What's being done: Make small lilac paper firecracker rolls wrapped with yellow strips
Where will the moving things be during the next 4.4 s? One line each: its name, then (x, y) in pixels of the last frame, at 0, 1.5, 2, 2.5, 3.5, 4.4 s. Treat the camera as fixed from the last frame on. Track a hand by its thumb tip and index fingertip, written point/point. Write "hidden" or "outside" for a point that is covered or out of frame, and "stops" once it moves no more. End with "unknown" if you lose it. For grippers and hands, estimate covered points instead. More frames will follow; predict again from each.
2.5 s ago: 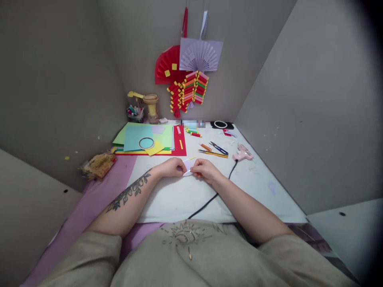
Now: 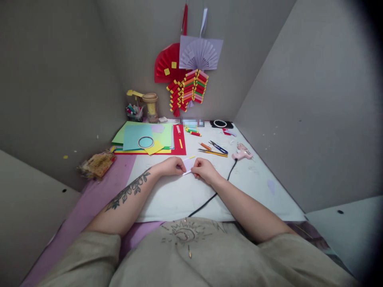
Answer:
lilac paper square: (189, 164) (189, 165) (190, 166) (188, 166) (175, 145) (174, 144)
dark blue thread snips: (219, 147) (219, 147) (219, 147) (219, 147) (216, 144) (197, 145)
left hand: (181, 172)/(185, 173) (180, 173)/(185, 173) (180, 173)/(184, 174) (182, 164)/(178, 162) (181, 153)/(178, 150) (179, 152)/(178, 149)
right hand: (192, 171)/(195, 168) (194, 168)/(196, 170) (198, 167)/(198, 164) (201, 164)/(197, 163) (212, 147)/(211, 150) (196, 149)/(192, 148)

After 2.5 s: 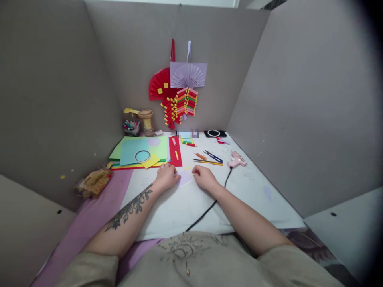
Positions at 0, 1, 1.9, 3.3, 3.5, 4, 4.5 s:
lilac paper square: (185, 178) (171, 158) (170, 157) (174, 159) (176, 160) (180, 163) (181, 166)
dark blue thread snips: (214, 156) (210, 154) (191, 157) (189, 165) (193, 163) (210, 151) (213, 159)
white tape strip: (187, 183) hidden hidden hidden hidden (185, 169) (186, 169)
left hand: (179, 175)/(175, 174) (177, 165)/(174, 162) (175, 165)/(173, 161) (180, 167)/(178, 162) (180, 166)/(179, 164) (179, 167)/(179, 172) (181, 169)/(179, 173)
right hand: (197, 174)/(193, 174) (207, 158)/(206, 160) (191, 161)/(188, 160) (189, 162)/(185, 167) (192, 159)/(188, 164) (209, 154)/(209, 150) (187, 167)/(191, 171)

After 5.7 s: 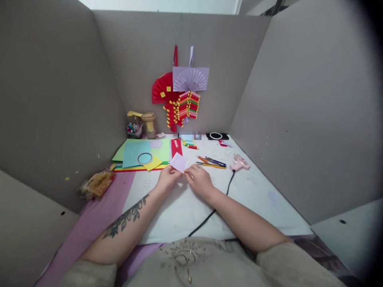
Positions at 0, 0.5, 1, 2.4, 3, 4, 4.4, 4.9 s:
lilac paper square: (179, 163) (182, 163) (183, 164) (182, 164) (189, 173) (183, 175) (186, 180) (186, 182)
right hand: (187, 173)/(184, 174) (187, 174)/(184, 177) (188, 174)/(185, 177) (193, 169)/(193, 164) (191, 167)/(191, 164) (186, 172)/(182, 171) stops

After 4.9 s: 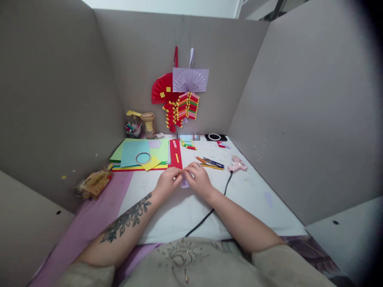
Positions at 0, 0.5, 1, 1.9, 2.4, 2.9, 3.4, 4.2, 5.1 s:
lilac paper square: (184, 182) (185, 180) (186, 183) (184, 184) (186, 184) (184, 171) (182, 171) (179, 169) (182, 183)
left hand: (181, 175)/(184, 174) (181, 174)/(183, 174) (181, 174)/(183, 176) (181, 175)/(184, 175) (181, 175)/(183, 176) (172, 168)/(173, 170) (173, 169)/(174, 170) (171, 169)/(169, 169) (166, 166)/(167, 164)
right hand: (186, 171)/(182, 172) (186, 171)/(185, 174) (187, 171)/(187, 174) (185, 173)/(183, 174) (186, 172)/(184, 174) (215, 156)/(214, 151) (190, 166)/(189, 163) (195, 169)/(195, 167) (187, 180)/(184, 172)

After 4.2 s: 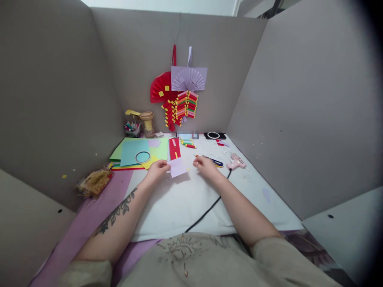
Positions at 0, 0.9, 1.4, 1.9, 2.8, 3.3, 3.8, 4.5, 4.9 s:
lilac paper square: (178, 167) (181, 181) (181, 181) (181, 181) (181, 181) (181, 181) (181, 181) (181, 181) (178, 179)
yellow paper strip: hidden (184, 172) (184, 171) (185, 169) (187, 162) (186, 167) (183, 168) (185, 181) (180, 184)
right hand: (194, 167)/(194, 165) (186, 178)/(184, 170) (191, 169)/(189, 168) (192, 167)/(190, 168) (195, 164)/(194, 161) (192, 167)/(190, 166) (188, 167)/(192, 169) (185, 177)/(187, 174) (184, 179)/(186, 176)

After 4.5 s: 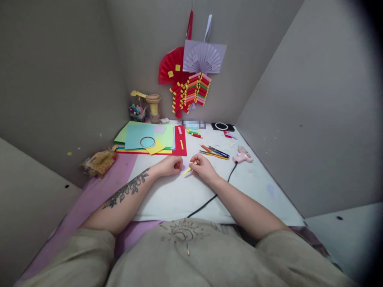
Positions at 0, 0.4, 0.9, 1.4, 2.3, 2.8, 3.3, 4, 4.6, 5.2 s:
right hand: (190, 164)/(192, 162) (188, 167)/(191, 164) (187, 167)/(189, 165) (187, 167)/(190, 164) (187, 167)/(190, 164) (189, 166)/(191, 163) (191, 167)/(192, 164) (191, 167)/(192, 165) (191, 168)/(191, 165) (189, 177)/(181, 178)

